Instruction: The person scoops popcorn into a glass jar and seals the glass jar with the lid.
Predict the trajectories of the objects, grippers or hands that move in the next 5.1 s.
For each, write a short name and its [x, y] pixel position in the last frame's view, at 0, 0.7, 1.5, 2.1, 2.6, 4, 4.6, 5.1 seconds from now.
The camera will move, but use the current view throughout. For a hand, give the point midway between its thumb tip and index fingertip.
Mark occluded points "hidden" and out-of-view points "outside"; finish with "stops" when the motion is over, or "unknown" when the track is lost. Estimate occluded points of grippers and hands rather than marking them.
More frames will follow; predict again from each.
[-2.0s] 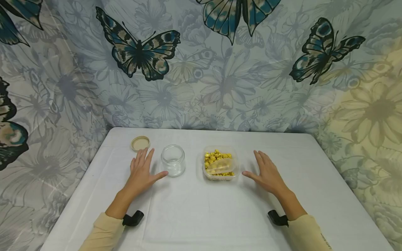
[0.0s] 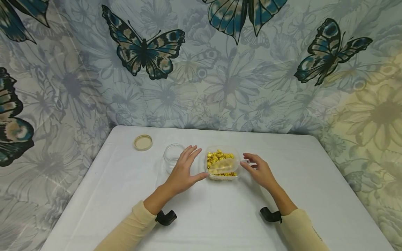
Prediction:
translucent plastic scoop: [226, 166] [226, 166] [227, 165] [231, 161] [242, 150] [232, 159] [228, 159] [228, 160]
right hand: [248, 159] [249, 159] [248, 161] [256, 154] [263, 139] [250, 149] [245, 151] [245, 153]

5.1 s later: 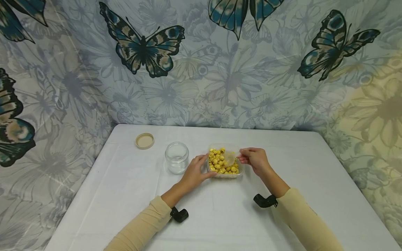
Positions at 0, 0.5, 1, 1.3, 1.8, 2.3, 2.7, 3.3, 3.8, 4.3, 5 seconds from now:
translucent plastic scoop: [230, 158] [231, 156] [232, 154] [234, 153] [234, 153] [234, 153] [234, 152] [233, 148] [233, 139] [225, 138] [208, 139]
left hand: [218, 164] [218, 164] [218, 164] [218, 164] [218, 164] [218, 164] [218, 165] [217, 163] [216, 158] [210, 151] [192, 147]
right hand: [247, 151] [251, 150] [255, 149] [257, 147] [258, 147] [257, 147] [257, 145] [256, 141] [258, 132] [251, 130] [233, 131]

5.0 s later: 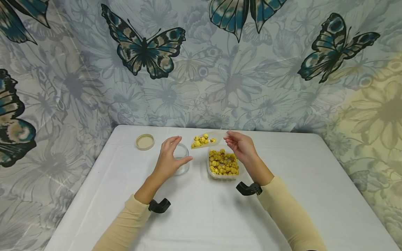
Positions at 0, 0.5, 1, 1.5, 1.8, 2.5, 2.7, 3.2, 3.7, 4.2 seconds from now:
translucent plastic scoop: [208, 140] [201, 142] [199, 143] [196, 141] [195, 141] [196, 143] [196, 143] [197, 143] stops
left hand: [192, 148] [184, 150] [180, 155] stops
right hand: [233, 132] [226, 134] [224, 133] [218, 128] [215, 126] [219, 130] [219, 130] [220, 131] [222, 131] [224, 131]

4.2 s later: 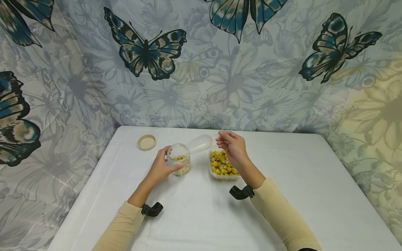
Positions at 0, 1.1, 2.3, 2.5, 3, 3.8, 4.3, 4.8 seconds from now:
translucent plastic scoop: [201, 144] [211, 140] [231, 143] [234, 145] [240, 149] [242, 154] stops
left hand: [182, 156] [183, 152] [197, 148] [200, 149] [209, 154] [218, 163] stops
right hand: [225, 132] [237, 128] [258, 131] [261, 132] [266, 136] [268, 140] [267, 141] [260, 140]

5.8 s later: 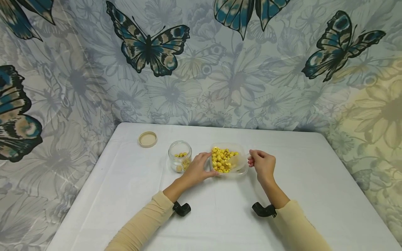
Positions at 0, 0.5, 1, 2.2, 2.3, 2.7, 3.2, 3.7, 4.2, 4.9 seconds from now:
translucent plastic scoop: [238, 162] [233, 163] [234, 162] [233, 162] [234, 162] [235, 160] [235, 158] [235, 158] [235, 157] [234, 155]

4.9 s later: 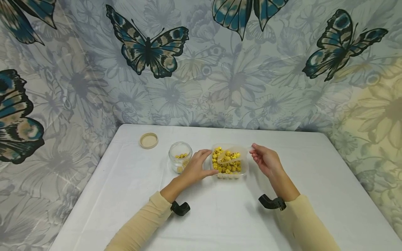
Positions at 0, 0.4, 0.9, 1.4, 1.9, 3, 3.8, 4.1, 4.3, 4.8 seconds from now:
translucent plastic scoop: [234, 155] [236, 149] [230, 145] [226, 144] [218, 142] [205, 143] [201, 142] stops
left hand: [221, 161] [221, 157] [219, 153] [213, 148] [202, 145] [187, 150] [185, 153] stops
right hand: [258, 145] [260, 139] [256, 134] [250, 133] [242, 131] [230, 132] [223, 128] [218, 125] [219, 125] [221, 127]

